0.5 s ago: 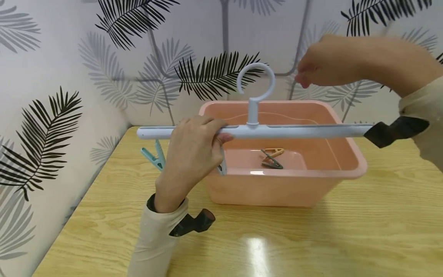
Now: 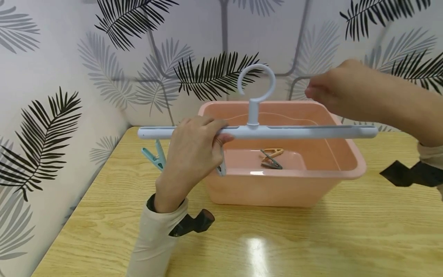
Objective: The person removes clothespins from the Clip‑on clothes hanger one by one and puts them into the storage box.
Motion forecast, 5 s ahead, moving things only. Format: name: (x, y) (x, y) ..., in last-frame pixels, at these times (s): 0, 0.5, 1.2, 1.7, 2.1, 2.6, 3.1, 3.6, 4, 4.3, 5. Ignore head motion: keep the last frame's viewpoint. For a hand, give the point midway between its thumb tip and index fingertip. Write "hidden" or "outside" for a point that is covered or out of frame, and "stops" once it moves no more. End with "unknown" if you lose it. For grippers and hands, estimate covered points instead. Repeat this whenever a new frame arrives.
light blue clip-on hanger: (253, 132) (257, 133) (259, 135) (264, 139) (267, 140) (276, 136) (297, 124) (290, 123) (284, 129) (278, 129) (293, 120)
gray clothespin: (222, 167) (224, 170) (226, 173) (230, 175) (231, 177) (234, 162) (246, 153) (246, 154) (229, 146) (229, 144) (232, 143)
white clothespin: hidden hidden hidden hidden hidden (197, 156) (208, 141) (203, 141) (201, 146) (198, 147) (208, 135)
mint green clothespin: (156, 158) (159, 159) (160, 160) (163, 164) (165, 162) (171, 153) (177, 143) (174, 144) (178, 152) (173, 152) (180, 134)
left hand: (231, 132) (233, 133) (235, 135) (239, 138) (242, 139) (231, 142) (237, 156) (251, 144) (234, 149) (233, 144) (233, 148)
right hand: (302, 102) (301, 115) (295, 132) (290, 133) (293, 144) (300, 138) (322, 126) (317, 125) (309, 131) (304, 131) (317, 124)

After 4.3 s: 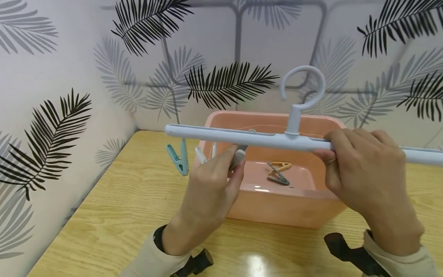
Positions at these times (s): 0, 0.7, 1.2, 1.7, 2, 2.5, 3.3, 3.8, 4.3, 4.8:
light blue clip-on hanger: (291, 142) (307, 133) (330, 131) (335, 130) (335, 131) (330, 135) (332, 136) (332, 136) (331, 138) (327, 139)
gray clothespin: (239, 155) (241, 155) (209, 146) (173, 104) (221, 108) (247, 105) (267, 115) (257, 175) stops
white clothespin: (206, 155) (217, 144) (241, 149) (243, 149) (241, 152) (237, 160) (239, 161) (240, 162) (239, 163) (236, 166)
mint green clothespin: (179, 159) (187, 142) (203, 130) (209, 145) (206, 147) (201, 156) (206, 157) (206, 157) (205, 161) (202, 163)
left hand: (242, 154) (243, 159) (218, 145) (184, 114) (208, 120) (234, 114) (259, 123) (256, 111) (237, 104) (222, 120)
right hand: (320, 146) (334, 140) (353, 133) (359, 131) (362, 134) (359, 137) (360, 140) (360, 140) (358, 141) (357, 142)

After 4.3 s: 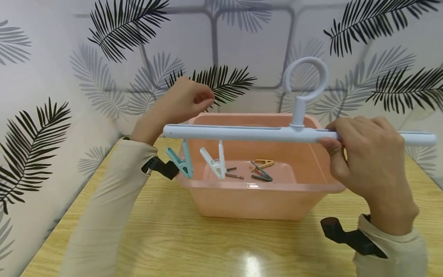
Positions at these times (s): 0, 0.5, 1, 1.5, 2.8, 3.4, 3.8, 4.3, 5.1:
light blue clip-on hanger: (298, 134) (295, 135) (295, 135) (294, 135) (305, 136) (296, 142) (298, 139) (296, 136) (309, 126)
white clothespin: (216, 162) (213, 165) (212, 166) (212, 166) (221, 166) (204, 171) (211, 167) stops
mint green clothespin: (183, 162) (180, 164) (178, 165) (175, 158) (178, 168) (171, 172) (178, 168) (173, 168) (189, 151)
left hand: (215, 106) (201, 122) (161, 125) (203, 170) (236, 161) (210, 174) (215, 175) (210, 173) (211, 175)
right hand: (320, 135) (319, 136) (320, 136) (320, 137) (327, 135) (318, 141) (322, 137) (318, 131) (332, 124)

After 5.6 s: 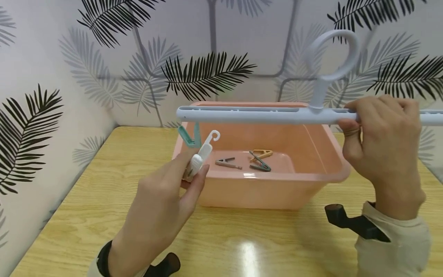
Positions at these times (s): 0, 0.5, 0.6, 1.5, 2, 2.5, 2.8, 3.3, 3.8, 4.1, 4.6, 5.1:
light blue clip-on hanger: (316, 115) (319, 115) (320, 114) (326, 115) (324, 115) (323, 117) (319, 118) (318, 119) (318, 120) (316, 120) (315, 121) (311, 121)
white clothespin: (201, 155) (186, 147) (180, 145) (176, 103) (191, 106) (203, 108) (210, 109) (218, 93) (229, 140) hidden hidden hidden
mint green clothespin: (190, 137) (194, 140) (195, 141) (197, 143) (197, 146) (196, 148) (194, 150) (195, 152) (195, 151) (195, 152) (194, 152) (191, 153)
left hand: (205, 167) (184, 156) (180, 149) (183, 111) (208, 119) (207, 119) (212, 118) (223, 102) (225, 95) (218, 90) (205, 99) (192, 115)
right hand: (338, 114) (342, 113) (343, 113) (348, 113) (345, 114) (343, 115) (339, 116) (339, 116) (340, 117) (339, 117) stops

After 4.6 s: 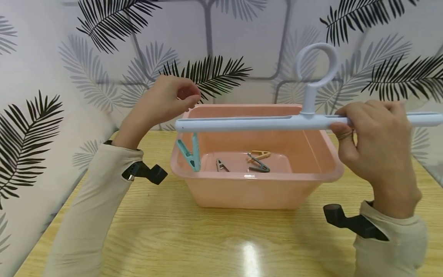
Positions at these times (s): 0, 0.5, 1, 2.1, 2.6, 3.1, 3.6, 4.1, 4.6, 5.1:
mint green clothespin: (191, 154) (188, 155) (188, 155) (187, 155) (173, 145) (164, 145) (172, 142) (162, 140) (160, 134) (160, 133)
left hand: (202, 102) (190, 117) (185, 133) (199, 152) (186, 146) (176, 145) (174, 140) (167, 139) (166, 132) (167, 132)
right hand: (329, 119) (327, 118) (325, 120) (326, 119) (328, 119) (320, 122) (329, 118) stops

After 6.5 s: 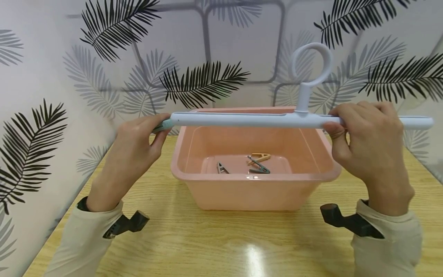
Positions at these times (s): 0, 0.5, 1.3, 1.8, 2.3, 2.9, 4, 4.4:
mint green clothespin: (165, 125) (165, 123) (175, 118) (180, 116) (184, 115) (188, 114) (199, 118) (204, 119)
left hand: (175, 124) (177, 124) (182, 122) (184, 121) (186, 121) (191, 122) (200, 125) (205, 125)

